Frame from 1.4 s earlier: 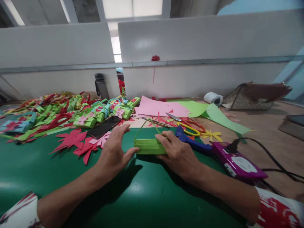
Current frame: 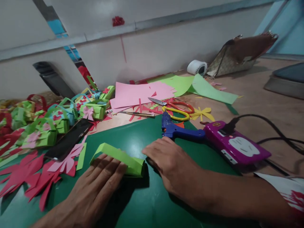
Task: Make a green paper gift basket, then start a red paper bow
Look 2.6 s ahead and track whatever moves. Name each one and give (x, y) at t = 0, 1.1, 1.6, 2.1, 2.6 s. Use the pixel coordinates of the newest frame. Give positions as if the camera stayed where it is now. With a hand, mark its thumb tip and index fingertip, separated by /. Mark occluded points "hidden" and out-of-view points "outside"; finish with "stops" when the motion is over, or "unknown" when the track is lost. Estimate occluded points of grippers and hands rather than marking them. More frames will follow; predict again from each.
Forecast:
green paper gift basket: (120, 161) (128, 183) (123, 182) (125, 183) (128, 184)
right hand: (153, 161)/(145, 162) (152, 158)/(144, 163) (152, 164)/(141, 164) (148, 159)/(138, 163) (152, 166)/(141, 163)

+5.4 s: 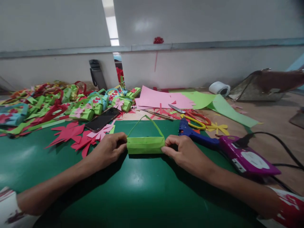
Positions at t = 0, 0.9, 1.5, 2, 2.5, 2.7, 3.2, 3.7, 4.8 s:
green paper gift basket: (146, 144) (145, 142) (145, 142) (145, 142) (144, 140) (144, 141) (144, 134) (146, 136) (143, 143)
right hand: (163, 147)/(169, 154) (162, 145)/(170, 153) (163, 147)/(167, 153) (164, 146)/(167, 153) (163, 144)/(168, 154) (162, 145)/(167, 153) (160, 142)/(165, 140) (160, 142)/(160, 126) (161, 143)/(156, 131)

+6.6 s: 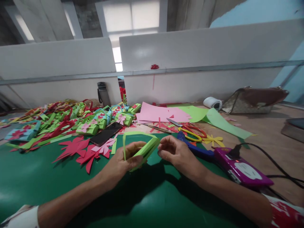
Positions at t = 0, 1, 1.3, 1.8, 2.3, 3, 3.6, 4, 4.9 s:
green paper gift basket: (144, 153) (144, 158) (143, 158) (151, 140) (151, 139) (151, 140) (148, 145) (147, 152) (148, 156)
left hand: (144, 156)/(147, 145) (141, 149)/(152, 151) (140, 150)/(150, 151) (135, 148)/(133, 147) (138, 152)/(135, 152) (139, 153)/(135, 153) (136, 154)/(131, 158) (133, 160)/(131, 163) (135, 161)/(134, 164)
right hand: (157, 152)/(160, 145) (161, 145)/(164, 145) (162, 150)/(163, 151) (167, 142)/(169, 147) (166, 141)/(169, 146) (166, 141)/(168, 145) (164, 147)/(169, 154) (162, 155)/(166, 158) (155, 155)/(152, 149)

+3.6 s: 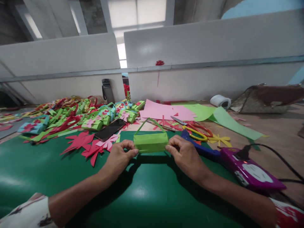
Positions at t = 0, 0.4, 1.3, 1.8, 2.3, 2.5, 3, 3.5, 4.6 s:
green paper gift basket: (151, 142) (150, 149) (151, 153) (151, 153) stops
left hand: (140, 151)/(134, 154) (136, 156)/(134, 159) (138, 157)/(137, 160) (138, 157)/(137, 160) (139, 158)/(137, 162) (138, 158)/(136, 162) (138, 158)/(137, 161) (137, 158)/(137, 161) (145, 157)/(145, 160)
right hand: (167, 145)/(173, 152) (166, 152)/(169, 156) (159, 152)/(155, 146) (158, 155)/(156, 149) (161, 155)/(156, 152) (158, 157)/(156, 152) (154, 157)/(152, 149) (154, 158)/(152, 152) (155, 159)/(151, 152)

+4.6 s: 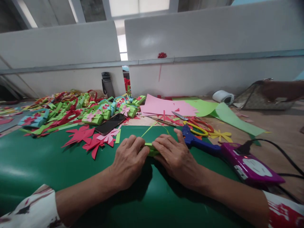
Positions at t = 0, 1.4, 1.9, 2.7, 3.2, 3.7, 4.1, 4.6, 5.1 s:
green paper gift basket: (151, 149) (152, 149) (151, 148) (151, 148) (152, 148) (152, 148) (154, 148) (158, 149) (159, 148)
left hand: (145, 150)/(145, 154) (148, 164)/(158, 155) (143, 163)/(150, 162) (137, 154)/(140, 162) (143, 152)/(149, 143) (143, 151)/(149, 144) (145, 152)/(151, 145) (146, 152)/(151, 147) (149, 154)/(156, 147)
right hand: (156, 153)/(152, 146) (165, 146)/(162, 153) (164, 148)/(161, 154) (162, 155)/(154, 148) (161, 151)/(154, 144) (160, 151)/(153, 145) (167, 148)/(161, 144) (167, 143)/(163, 135) (167, 142)/(164, 138)

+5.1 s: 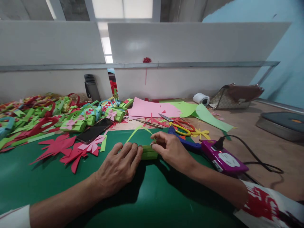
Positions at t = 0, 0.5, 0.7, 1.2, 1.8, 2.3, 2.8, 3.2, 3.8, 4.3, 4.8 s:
green paper gift basket: (146, 152) (142, 152) (141, 152) (141, 153) (142, 148) (142, 148) (143, 146) (143, 146) (143, 149) (143, 150) (138, 142)
left hand: (136, 159)/(142, 152) (136, 146)/(138, 143) (135, 146)/(138, 143) (135, 148)/(138, 142) (134, 144)/(138, 142) (136, 145)/(138, 142) (134, 141)/(138, 143) (134, 141)/(136, 139) (134, 138)/(136, 149) (134, 141)/(137, 145) (129, 138)/(131, 137)
right hand: (153, 144)/(150, 141) (152, 144)/(150, 140) (153, 144)/(151, 142) (152, 142)/(153, 151) (151, 138)/(151, 146) (150, 138)/(150, 144) (151, 138)/(151, 141) (151, 141)/(149, 138) (152, 136)/(151, 144) (152, 139)/(149, 143) (147, 134)/(146, 139)

